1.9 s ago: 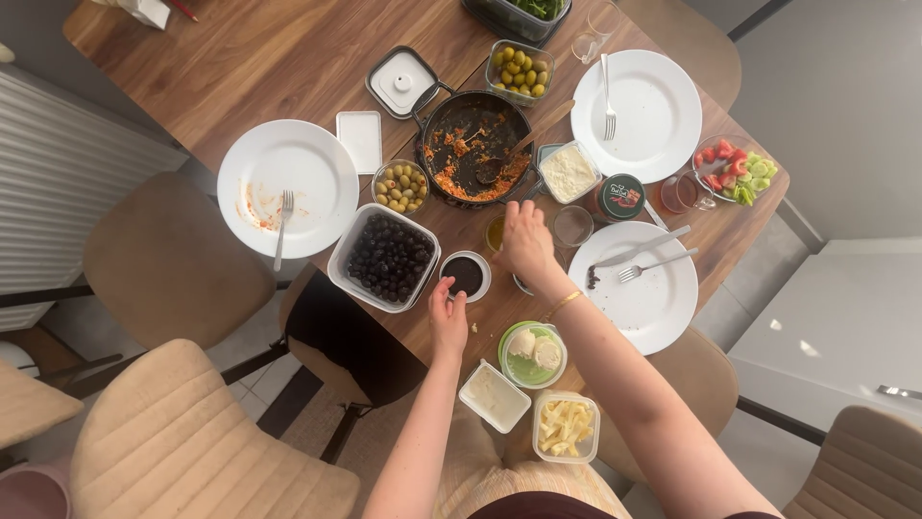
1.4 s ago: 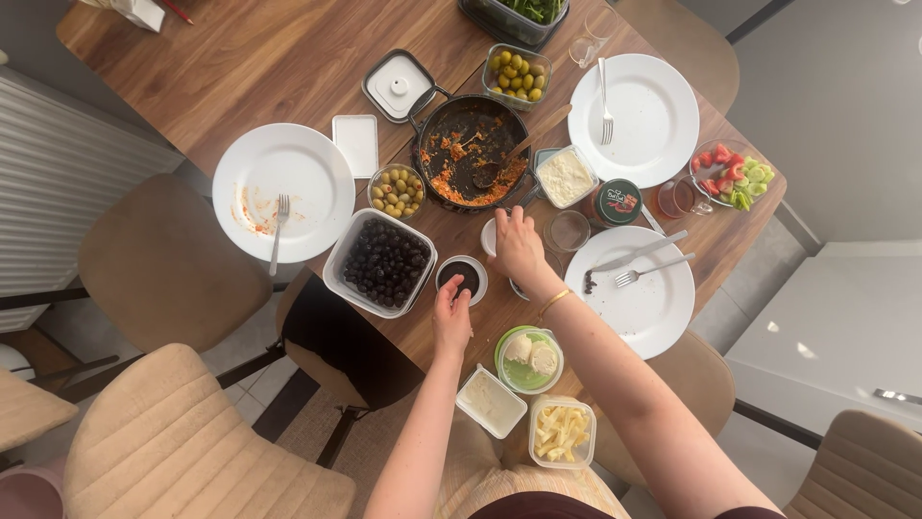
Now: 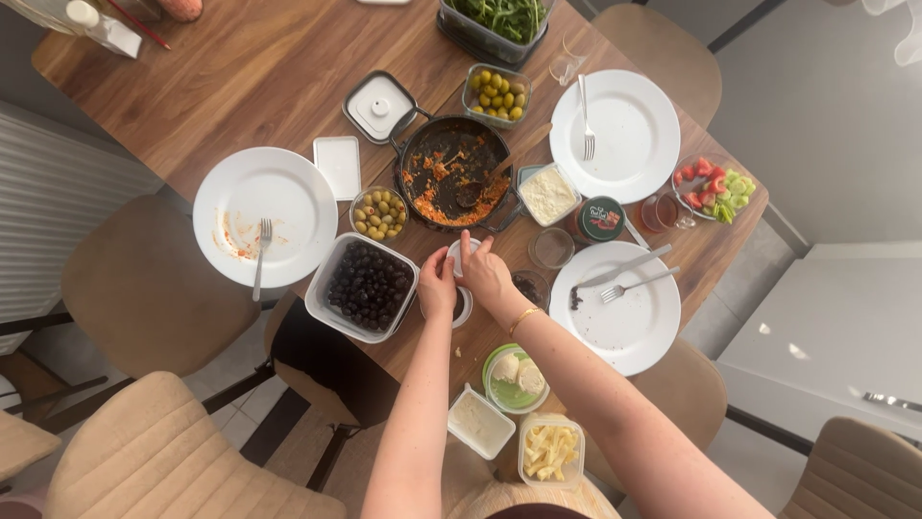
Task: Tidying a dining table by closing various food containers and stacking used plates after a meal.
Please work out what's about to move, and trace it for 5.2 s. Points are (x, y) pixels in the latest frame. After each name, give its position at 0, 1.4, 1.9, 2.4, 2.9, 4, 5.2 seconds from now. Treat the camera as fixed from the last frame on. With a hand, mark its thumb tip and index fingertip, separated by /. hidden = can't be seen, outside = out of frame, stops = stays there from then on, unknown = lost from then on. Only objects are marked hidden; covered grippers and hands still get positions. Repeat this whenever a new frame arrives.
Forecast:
round black lid: (458, 304) (445, 319) (504, 322) (556, 323) (587, 267) (587, 278) (587, 278)
medium round white lid: (464, 307) (464, 307) (464, 307) (464, 307) (464, 307) (462, 307) (498, 297)
left hand: (449, 257)/(445, 249) (425, 335)/(417, 320) (470, 321)/(472, 302) (511, 323)/(511, 305) (495, 324)/(495, 311) (475, 328)/(469, 327) (480, 297)/(477, 288)
right hand: (454, 283)/(469, 229) (465, 312)/(471, 306) (533, 318)/(516, 288) (564, 317)/(543, 300) (588, 263)/(582, 260) (555, 301)/(580, 268) (490, 323)/(505, 264)

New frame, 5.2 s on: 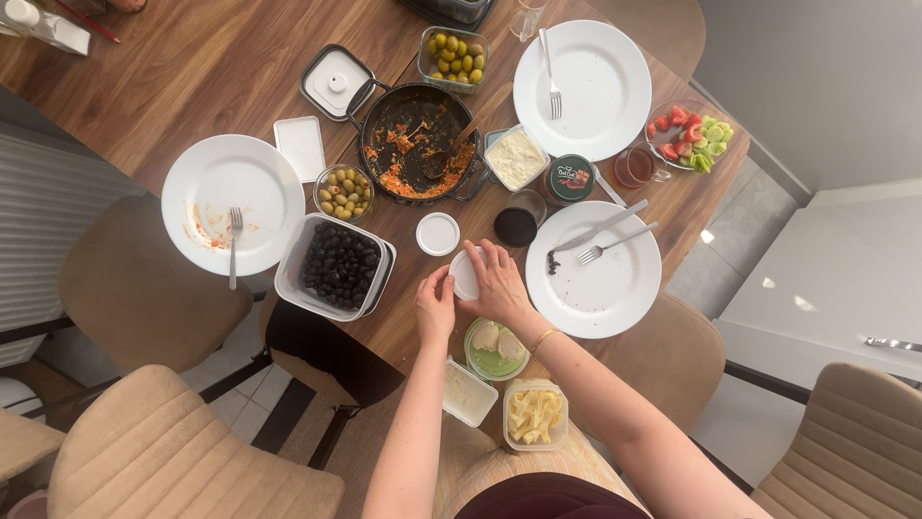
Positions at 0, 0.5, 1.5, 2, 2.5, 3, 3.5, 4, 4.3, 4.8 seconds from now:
medium round white lid: (467, 274) (466, 277) (474, 291) stops
square container of white cheese: (516, 157) (516, 157) (516, 157) (504, 159) (472, 262) (470, 286) stops
square grey-green lid: (494, 141) (494, 141) (494, 141) (494, 141) (494, 141) (494, 141) (499, 156) (501, 154) (504, 147) (466, 290)
left hand: (450, 276)/(448, 267) (450, 275)/(447, 269) (450, 285)/(441, 273) (462, 288)/(455, 275) (431, 290)/(436, 281) (412, 299)/(420, 287) (410, 299)/(419, 288) (406, 301)/(416, 289) (404, 301)/(413, 288) (421, 288)/(426, 278)
right hand: (461, 301)/(470, 241) (455, 302)/(471, 243) (481, 276)/(489, 226) (496, 190)/(527, 130) (477, 300)/(481, 233) (497, 203)/(502, 203) (497, 184)/(497, 188) (496, 189)/(499, 184) (498, 177)/(504, 177) (491, 277)/(490, 279)

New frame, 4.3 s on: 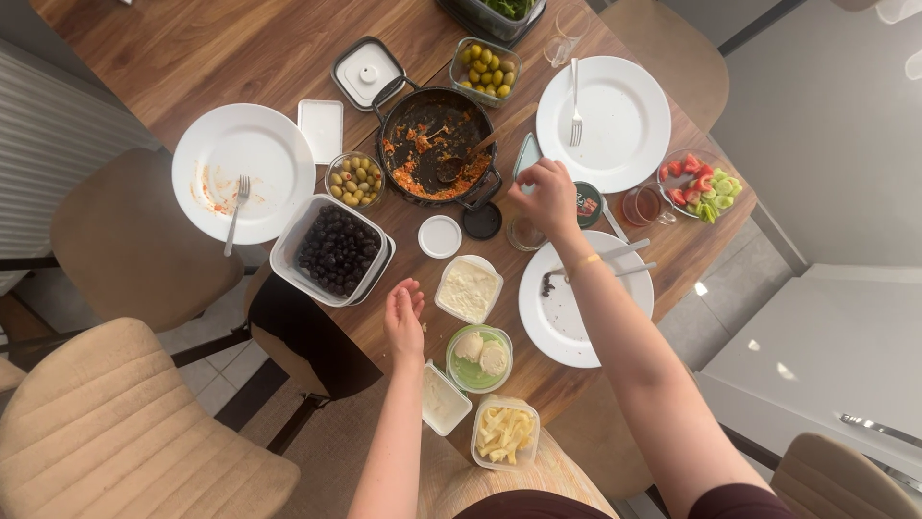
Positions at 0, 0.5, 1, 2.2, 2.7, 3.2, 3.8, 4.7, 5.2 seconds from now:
square container of white cheese: (468, 288) (468, 288) (468, 288) (472, 286) (473, 286) (463, 279) (458, 297) (460, 293) (474, 317)
square grey-green lid: (527, 156) (467, 294) (472, 297) (471, 282) (475, 278) (463, 269) (456, 289) (460, 306) (480, 342)
left hand: (402, 293)/(412, 282) (421, 282)/(428, 273) (423, 294)/(426, 282) (449, 260)/(452, 258) (454, 261)/(454, 261) (438, 250)/(438, 253) (435, 264)/(445, 275) (429, 277)/(442, 269) (440, 295)/(443, 279)
right hand: (516, 184)/(522, 186) (493, 283)/(492, 285) (509, 284)/(515, 270) (491, 251)/(489, 252) (494, 255)/(489, 255) (485, 242)/(482, 248) (474, 260)/(474, 276) (505, 270)/(478, 283) (501, 297)/(488, 288)

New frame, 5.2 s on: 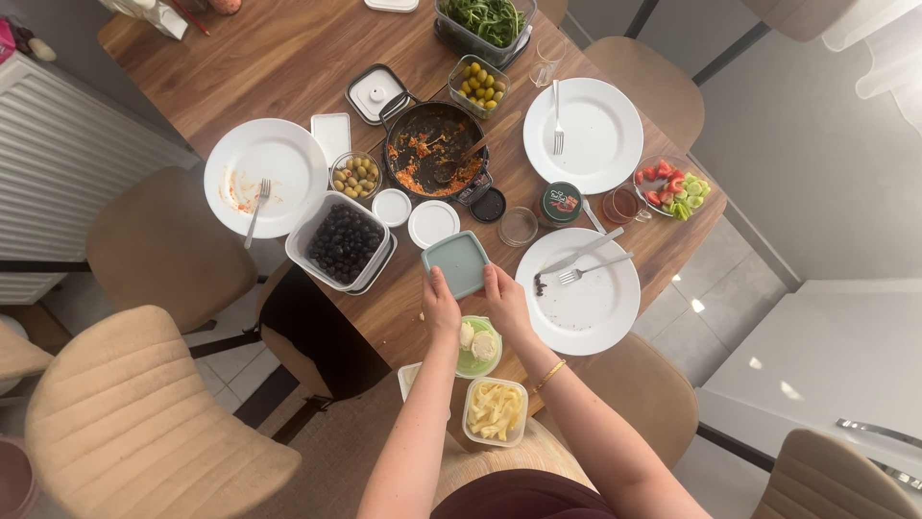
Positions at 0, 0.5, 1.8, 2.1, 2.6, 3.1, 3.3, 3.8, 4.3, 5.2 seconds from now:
medium round white lid: (432, 223) (432, 223) (432, 223) (432, 223) (432, 223) (432, 226) (457, 234) (481, 270) stops
square container of white cheese: (458, 270) (471, 271) (482, 301) (469, 300) (465, 281) stops
square grey-green lid: (457, 265) (471, 267) (482, 297) (468, 296) (464, 277) stops
large square container of black olives: (340, 241) (340, 241) (340, 241) (340, 241) (340, 241) (340, 241) (340, 241) (340, 241) (336, 240) (244, 300)
large white lid with grey trim: (382, 264) (382, 264) (382, 264) (382, 264) (382, 264) (382, 264) (382, 264) (382, 264) (382, 264) (349, 261)
left hand: (432, 269)/(436, 259) (445, 275)/(432, 264) (446, 268)/(467, 270) (427, 270)/(452, 266) (394, 285)/(409, 278) (390, 285)/(406, 278) (397, 282)/(413, 277) (403, 281)/(415, 277) (321, 273)/(319, 277) (225, 338)/(223, 337)
right hand: (487, 268)/(476, 263) (504, 251)/(492, 251) (489, 255)/(475, 267) (482, 257)/(469, 266) (461, 236)/(470, 224) (415, 247)/(436, 205) (435, 255)/(465, 216) (450, 285)/(485, 245) (370, 279)/(378, 271) (361, 272)/(373, 272)

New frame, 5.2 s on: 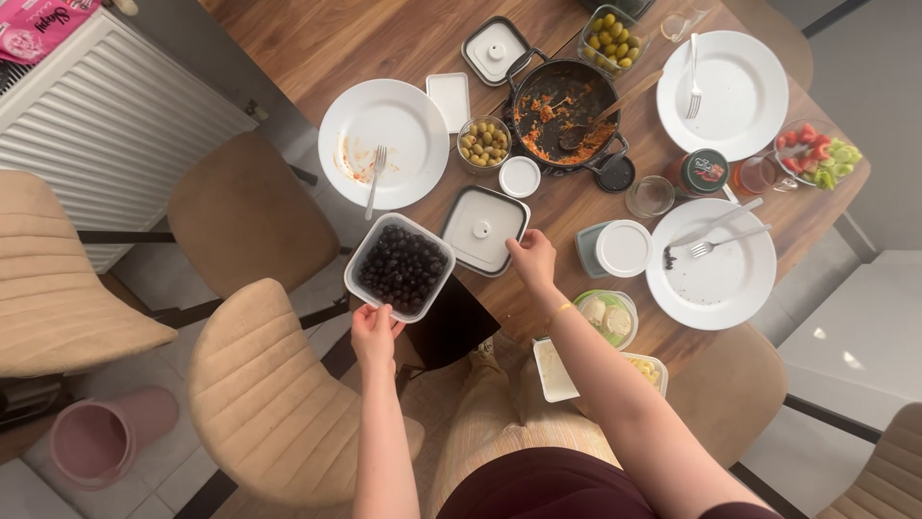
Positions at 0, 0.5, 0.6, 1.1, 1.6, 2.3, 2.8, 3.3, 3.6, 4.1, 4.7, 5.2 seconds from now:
large square container of black olives: (399, 267) (489, 249) (504, 248) (517, 245) (513, 250) (522, 255) stops
large white lid with grey trim: (484, 229) (549, 207) (549, 211) (523, 239) (518, 242) (517, 242) (509, 241) (515, 237) (514, 244) (534, 255) stops
small square white lid with grey trim: (496, 50) (496, 50) (496, 50) (496, 50) (496, 50) (496, 50) (496, 50) (496, 50) (496, 50) (496, 50) (522, 51) outside
rectangular cream cheese lid, green and white: (448, 101) (448, 101) (448, 101) (448, 101) (448, 101) (448, 101) (448, 101) (448, 101) (448, 101) (448, 101) (482, 107) (477, 47)
left hand: (386, 305)/(379, 303) (468, 280)/(461, 276) (483, 278)/(476, 275) (470, 266)/(476, 262) (476, 261)/(471, 251) (492, 266)/(454, 242) (515, 246)/(490, 214) (517, 240)/(493, 208) (517, 245)/(494, 212) (482, 124)/(480, 108) (474, 70)/(474, 70) (450, 25)/(449, 24)
right hand: (509, 241)/(517, 241) (572, 203)/(578, 186) (565, 209)/(571, 191) (495, 283)/(495, 267) (558, 230)/(562, 217) (554, 236)/(561, 217) (511, 226)/(519, 191) (513, 223)/(522, 185) (513, 225)/(523, 186) (510, 134)/(515, 122) (518, 73)/(520, 78) (558, 23)/(569, 14)

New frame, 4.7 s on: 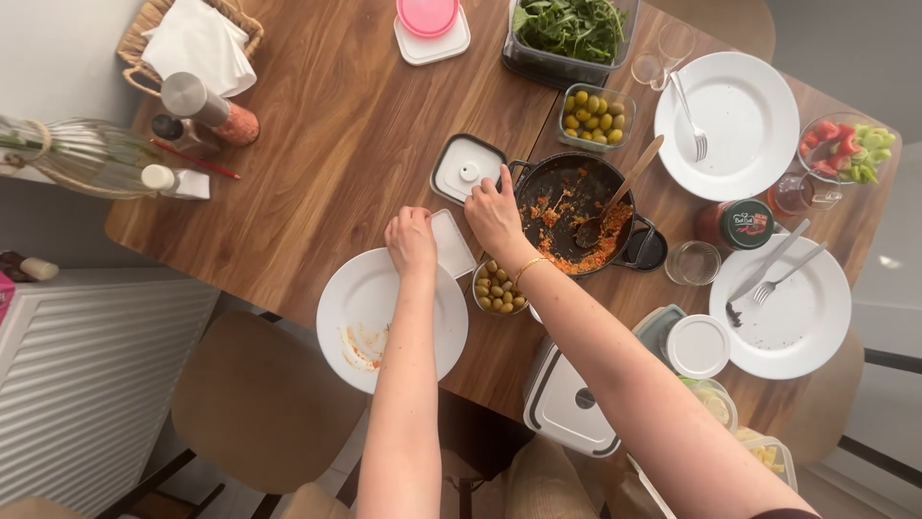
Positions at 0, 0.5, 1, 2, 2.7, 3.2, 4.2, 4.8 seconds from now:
small square white lid with grey trim: (468, 170) (493, 159) (722, 326) (779, 496) outside outside (868, 484) (868, 484)
rectangular cream cheese lid, green and white: (449, 244) (432, 224) (587, 368) (717, 494) (712, 508) (712, 512) outside (719, 515)
left hand: (427, 217)/(426, 215) (394, 229)/(390, 223) (558, 398)/(551, 375) outside/(685, 508) outside outside outside outside
right hand: (479, 207)/(482, 210) (525, 197)/(534, 184) (760, 366)/(768, 345) outside/(806, 489) outside/(863, 508) outside/(824, 485) (801, 509)/(781, 479) outside/(749, 514)

